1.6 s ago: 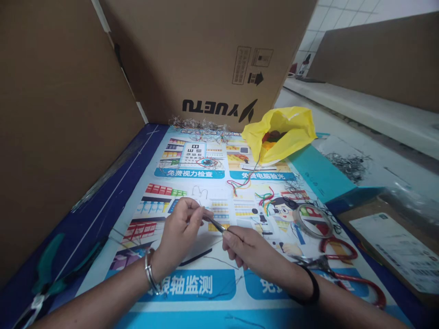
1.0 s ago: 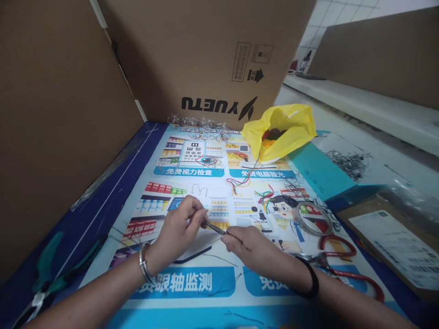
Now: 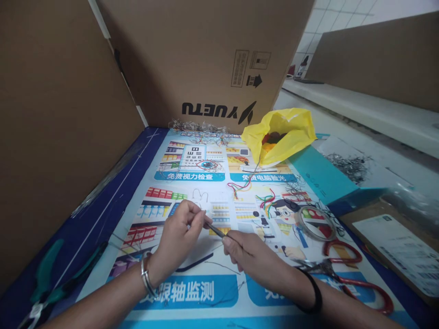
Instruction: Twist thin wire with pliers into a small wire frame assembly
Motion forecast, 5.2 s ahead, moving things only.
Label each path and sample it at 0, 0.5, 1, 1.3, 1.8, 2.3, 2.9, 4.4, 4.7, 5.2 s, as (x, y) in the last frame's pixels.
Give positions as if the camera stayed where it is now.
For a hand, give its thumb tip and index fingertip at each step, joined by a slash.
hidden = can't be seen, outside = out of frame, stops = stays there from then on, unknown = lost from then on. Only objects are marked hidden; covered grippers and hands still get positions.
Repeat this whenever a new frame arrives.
small thin wire frame assembly: (205, 221) (204, 224) (200, 210) (203, 217) (203, 218) (207, 220) (205, 224) (207, 219) (207, 222) (207, 218)
left hand: (204, 212)/(200, 216) (203, 216)/(203, 220) (198, 206)/(196, 211) (201, 211)/(198, 215) (202, 213)/(200, 216) (202, 215)/(202, 217) (204, 217)/(201, 221) (206, 216)/(202, 231) (207, 216)/(201, 235) (206, 211)/(212, 219)
right hand: (224, 237)/(228, 255) (222, 242)/(231, 257) (222, 247)/(232, 263) (222, 239)/(225, 258) (221, 238)/(224, 256) (223, 237)/(230, 259) (224, 246)/(231, 264) (223, 240)/(230, 260) (222, 245)/(235, 262) (223, 242)/(233, 257)

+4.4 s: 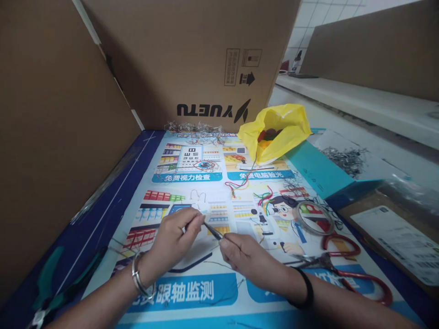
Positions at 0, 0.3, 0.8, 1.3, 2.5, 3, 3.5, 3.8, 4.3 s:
yellow-handled needle-nose pliers: (222, 239) (222, 242) (222, 239) (235, 221) (233, 230) stops
small thin wire frame assembly: (204, 219) (204, 223) (204, 218) (205, 218) (210, 228) stops
left hand: (203, 217)/(200, 232) (203, 217)/(198, 235) (202, 212)/(209, 219) (198, 210)/(202, 224) (210, 216)/(212, 231) stops
right hand: (220, 239)/(229, 259) (219, 245)/(233, 261) (221, 242)/(231, 256) (233, 227)/(238, 224) (239, 224)/(237, 222) (238, 225)/(237, 224) (238, 225)/(236, 224) (237, 226)/(238, 226) (230, 238)/(238, 235)

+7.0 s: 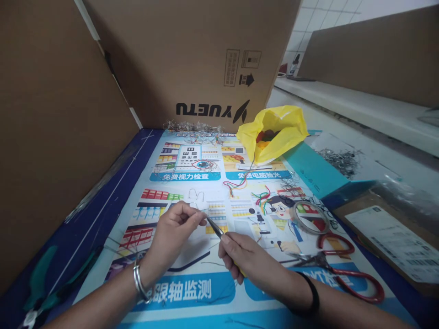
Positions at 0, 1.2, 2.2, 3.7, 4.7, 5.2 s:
yellow-handled needle-nose pliers: (222, 236) (222, 238) (223, 226) (222, 219) (226, 220) (235, 211)
small thin wire frame assembly: (205, 214) (205, 220) (212, 234) (214, 229) (197, 225) hidden
left hand: (204, 213)/(198, 218) (203, 217)/(204, 228) (209, 233)/(214, 242) (216, 226)/(208, 232) (195, 231)/(197, 235) unknown
right hand: (221, 234)/(221, 255) (219, 241)/(229, 259) (218, 236)/(219, 237) (218, 230)/(219, 233) (231, 228)/(228, 226) (237, 219)/(236, 212)

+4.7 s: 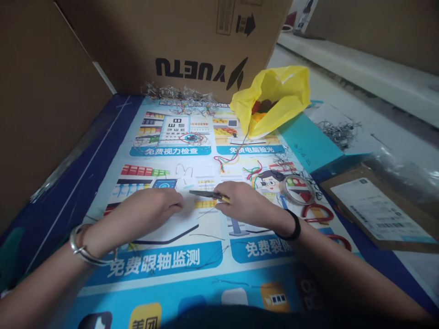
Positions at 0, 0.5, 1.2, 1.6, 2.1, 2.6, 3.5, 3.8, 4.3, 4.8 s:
yellow-handled needle-nose pliers: (215, 195) (226, 187) (209, 181) (213, 187) (212, 212) (230, 250) (236, 245) (232, 242) (221, 213) (211, 199)
small thin wire frame assembly: (185, 201) hidden hidden (205, 209) (203, 219) hidden hidden hidden (206, 219) (200, 208)
right hand: (221, 203)/(218, 200) (227, 194)/(227, 187) (211, 188)/(210, 182) (213, 193)/(211, 188) (210, 221)/(207, 216) (239, 253)/(238, 248) (250, 243)/(243, 242) (247, 241)/(239, 239) (222, 218)/(222, 220) (215, 202)/(215, 204)

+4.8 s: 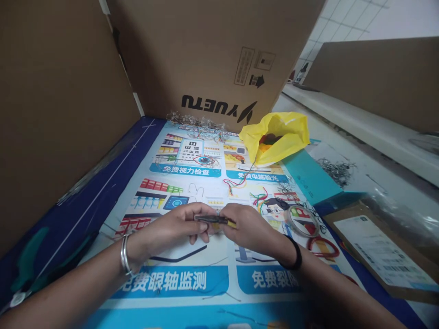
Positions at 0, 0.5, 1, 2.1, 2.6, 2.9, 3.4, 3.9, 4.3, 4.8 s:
yellow-handled needle-nose pliers: (221, 219) (218, 221) (221, 216) (223, 204) (225, 204) (225, 204) (226, 204) (219, 216) (228, 207) (225, 210)
small thin wire frame assembly: (212, 227) (214, 229) (210, 223) (210, 216) (211, 215) (211, 215) (212, 211) (212, 220) (212, 212) (211, 214)
left hand: (210, 226)/(218, 220) (210, 228)/(209, 229) (203, 226)/(211, 227) (211, 214)/(208, 218) (212, 214)/(208, 220) (211, 214)/(209, 220) (208, 212)/(208, 215) (213, 217)/(214, 218) (206, 206)/(212, 216) (206, 211)/(207, 217)
right hand: (225, 223)/(224, 225) (221, 225)/(221, 226) (217, 227)/(218, 229) (212, 217)/(215, 218) (213, 215)/(217, 215) (214, 214)/(217, 216) (220, 206)/(216, 217) (212, 222)/(212, 229) (217, 212)/(218, 217) (213, 217)/(215, 222)

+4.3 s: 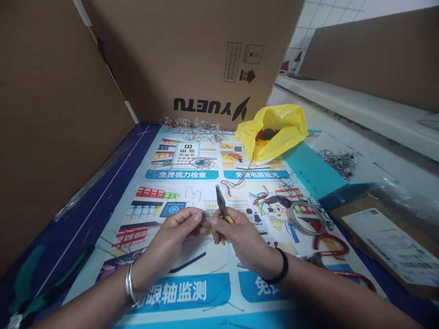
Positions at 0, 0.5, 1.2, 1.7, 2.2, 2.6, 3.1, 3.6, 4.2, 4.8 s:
yellow-handled needle-nose pliers: (223, 211) (220, 215) (215, 218) (221, 218) (217, 238) (218, 237) (220, 235) stops
left hand: (200, 212)/(206, 222) (201, 217)/(203, 224) (203, 221)/(202, 229) (195, 209)/(197, 215) (198, 210)/(199, 217) (198, 212)/(200, 221) (199, 216)/(202, 223) (198, 214)/(199, 221) (199, 214)/(200, 220) (201, 219)/(199, 224)
right hand: (211, 217)/(214, 223) (208, 224)/(211, 228) (204, 227)/(209, 231) (216, 219)/(214, 235) (216, 235)/(215, 255) (217, 234)/(216, 255) (218, 234)/(220, 254) (218, 240)/(224, 258) (220, 238)/(222, 257) (220, 238)/(224, 260)

